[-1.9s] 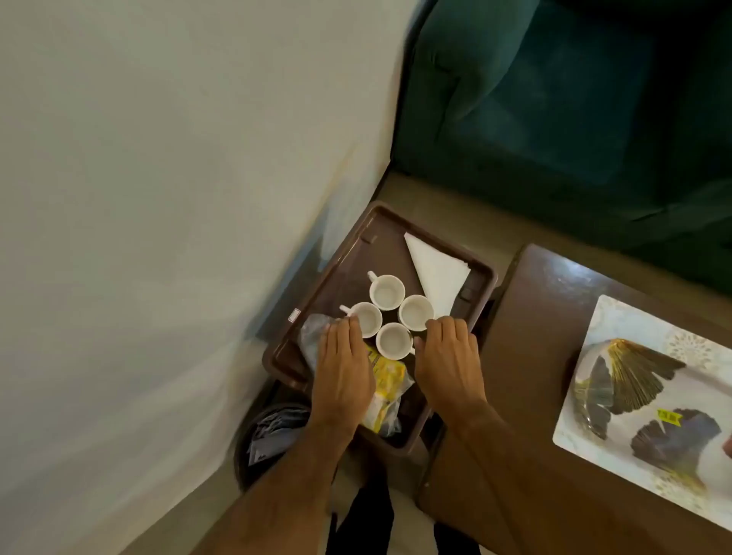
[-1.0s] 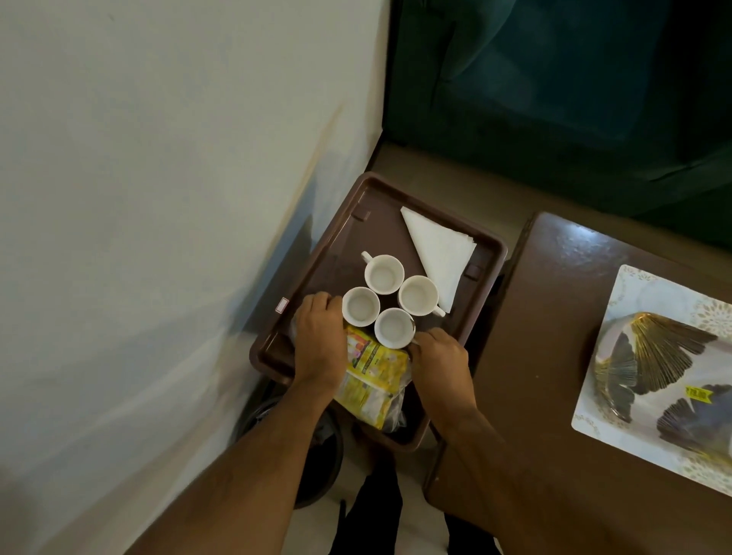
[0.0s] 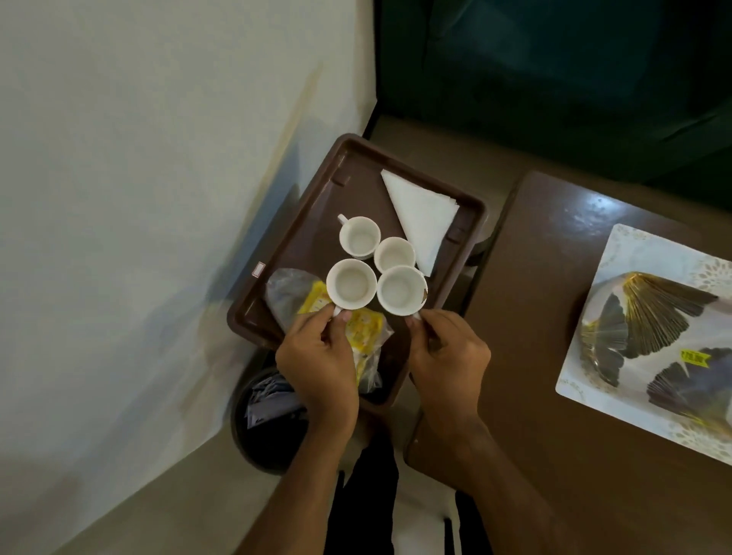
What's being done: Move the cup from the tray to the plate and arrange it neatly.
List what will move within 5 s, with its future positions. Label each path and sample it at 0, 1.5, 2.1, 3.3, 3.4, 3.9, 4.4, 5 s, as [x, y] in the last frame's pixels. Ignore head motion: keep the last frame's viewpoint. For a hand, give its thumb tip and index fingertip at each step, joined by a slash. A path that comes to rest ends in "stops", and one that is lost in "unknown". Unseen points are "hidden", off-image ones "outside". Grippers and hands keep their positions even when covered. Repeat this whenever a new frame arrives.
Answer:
small white cup: [351, 284] [662, 366] [656, 362] [657, 362] [656, 368] stops
small white cup: [401, 291] outside outside outside [731, 389] stops
left hand: [343, 312]/[337, 304] [679, 396]/[673, 387] [684, 396]/[670, 392] [701, 398]/[675, 394] [699, 395]/[675, 391] [610, 347]/[571, 308] [393, 275]/[364, 243] [330, 260]/[341, 214]
right hand: [419, 320]/[418, 317] outside outside outside outside [626, 348]/[661, 326] [428, 288]/[456, 251] [408, 283]/[417, 263]

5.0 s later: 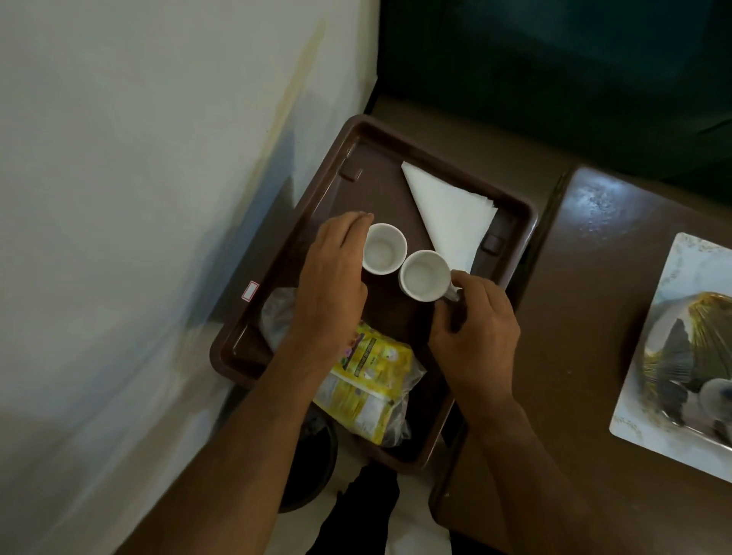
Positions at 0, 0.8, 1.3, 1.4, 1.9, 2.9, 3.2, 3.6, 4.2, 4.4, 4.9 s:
small white cup: [383, 248] [372, 251] [380, 262] [383, 263] [487, 295] outside outside outside outside outside outside
small white cup: [426, 276] [422, 269] [433, 270] [438, 270] [550, 298] outside outside outside outside outside outside
left hand: [346, 277]/[360, 219] [365, 273]/[363, 282] [377, 288]/[376, 291] [382, 292]/[380, 290] [488, 327]/[485, 332] outside outside outside outside outside outside
right hand: [445, 306]/[457, 282] [425, 301]/[429, 300] [434, 305]/[434, 303] [439, 305]/[441, 302] [552, 338]/[553, 334] outside outside outside outside outside outside

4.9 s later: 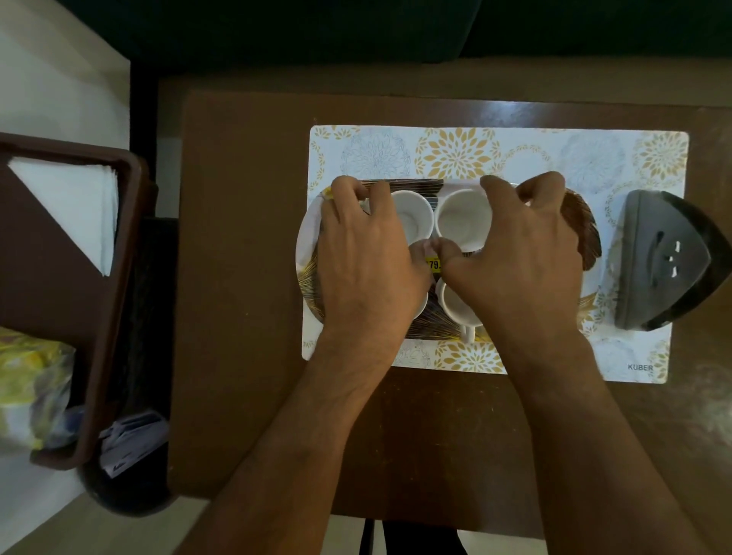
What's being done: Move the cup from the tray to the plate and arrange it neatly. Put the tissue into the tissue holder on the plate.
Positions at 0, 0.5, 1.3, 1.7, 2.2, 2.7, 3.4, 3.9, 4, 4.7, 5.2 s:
small white cup: [421, 304] [421, 304] [421, 304] [421, 304] [421, 304] [397, 286] [401, 277] stops
small white cup: [457, 304] [457, 304] [457, 304] [457, 304] [457, 304] [465, 288] [466, 284] [478, 285] stops
left hand: [430, 238]/[385, 188] [425, 236]/[382, 170] [418, 243]/[388, 181] [418, 244]/[390, 176] [419, 241]/[379, 167] [425, 310]/[379, 261] [426, 299]/[388, 257] [419, 302]/[368, 246] [397, 300]/[349, 246] [103, 273]/[72, 237] [26, 223]/[13, 203]
right hand: [440, 237]/[491, 179] [453, 229]/[494, 162] [446, 235]/[487, 175] [446, 234]/[486, 174] [443, 233]/[497, 173] [436, 305]/[487, 263] [439, 299]/[485, 261] [440, 297]/[507, 246] [432, 291]/[505, 244] [128, 260]/[177, 203] [68, 198]/[85, 185]

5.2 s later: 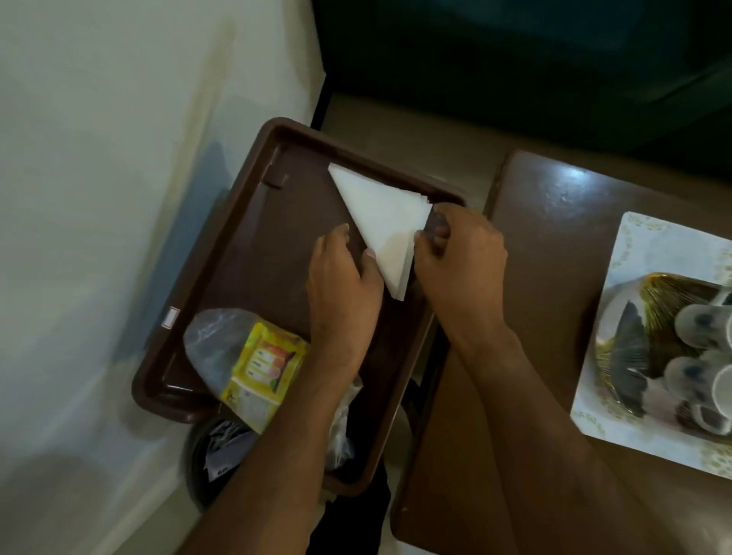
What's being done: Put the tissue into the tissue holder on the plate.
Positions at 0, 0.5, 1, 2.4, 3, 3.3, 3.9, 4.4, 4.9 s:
folded white tissues: [384, 220] [378, 219] [352, 233] [613, 351] outside outside outside outside outside
left hand: [367, 245]/[344, 219] [355, 227]/[343, 213] [335, 229]/[341, 227] [566, 341]/[547, 315] outside outside outside outside outside
right hand: [423, 234]/[433, 224] [399, 225]/[423, 191] [391, 240]/[396, 214] [619, 345]/[660, 296] outside outside outside outside outside

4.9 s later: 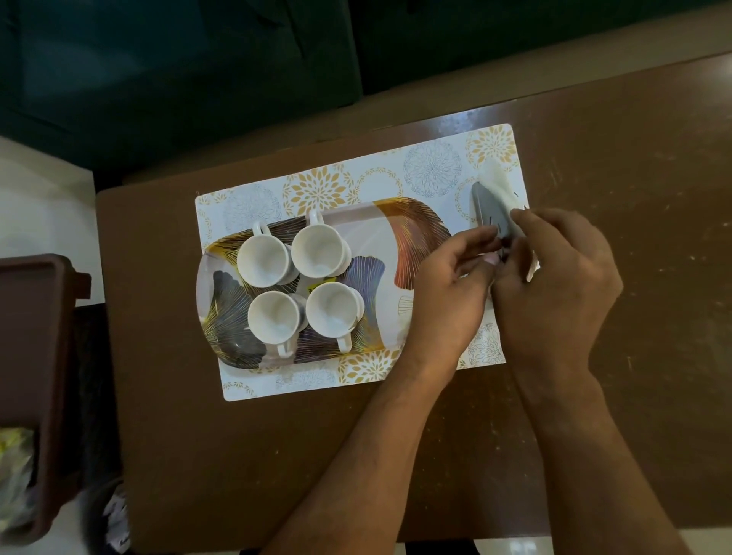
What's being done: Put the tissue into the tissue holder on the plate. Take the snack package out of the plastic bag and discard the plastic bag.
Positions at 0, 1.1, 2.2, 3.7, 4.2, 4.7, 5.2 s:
folded white tissues: [506, 203] [353, 243] hidden hidden hidden hidden hidden
clear plastic zip bag: [16, 477] [16, 477] [39, 446] [20, 377] outside [6, 400] [28, 407]
yellow snack packet: [15, 473] [15, 473] [7, 455] outside outside outside outside
left hand: [483, 263]/[488, 237] [207, 304]/[203, 271] outside outside outside outside outside
right hand: [529, 247]/[524, 215] [251, 292]/[242, 256] outside outside outside outside outside

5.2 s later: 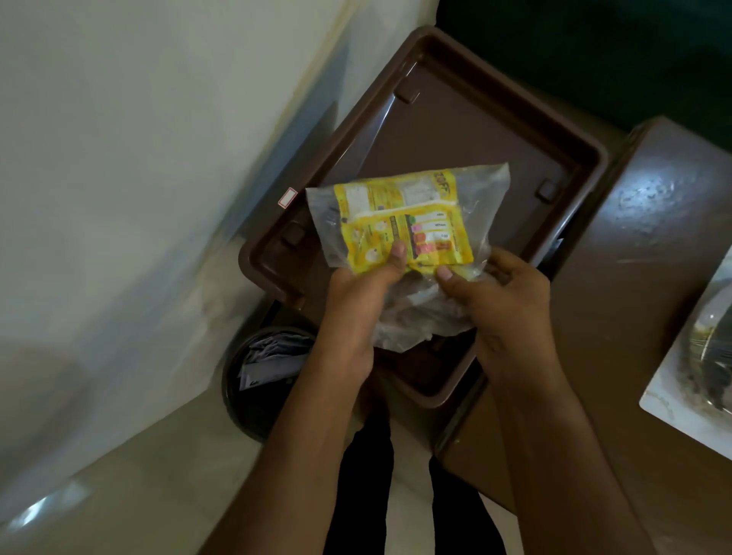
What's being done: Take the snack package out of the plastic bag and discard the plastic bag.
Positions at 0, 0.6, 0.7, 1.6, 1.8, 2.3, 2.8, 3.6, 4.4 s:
clear plastic zip bag: [409, 249] [415, 241] [414, 249] [438, 260] [444, 271] [452, 284] [457, 285] [458, 260] [420, 250]
yellow snack packet: [403, 222] [417, 216] [417, 222] [459, 174] [442, 170] stops
yellow snack packet: hidden hidden hidden [436, 229] [443, 223] [455, 228] [471, 219] [472, 200] hidden
left hand: [404, 247]/[402, 241] [399, 293]/[395, 256] [397, 292]/[395, 262] [424, 256]/[426, 250] [430, 234]/[445, 246] [402, 259]/[398, 249] [335, 245]/[300, 240] [341, 251]/[326, 200] [280, 218]/[282, 235]
right hand: [437, 272]/[455, 251] [437, 281]/[449, 266] [436, 282]/[452, 261] [462, 265]/[467, 246] [480, 239]/[461, 249] [501, 247]/[497, 249] [581, 212]/[565, 232] [588, 219]/[588, 222] [491, 253]/[537, 194]

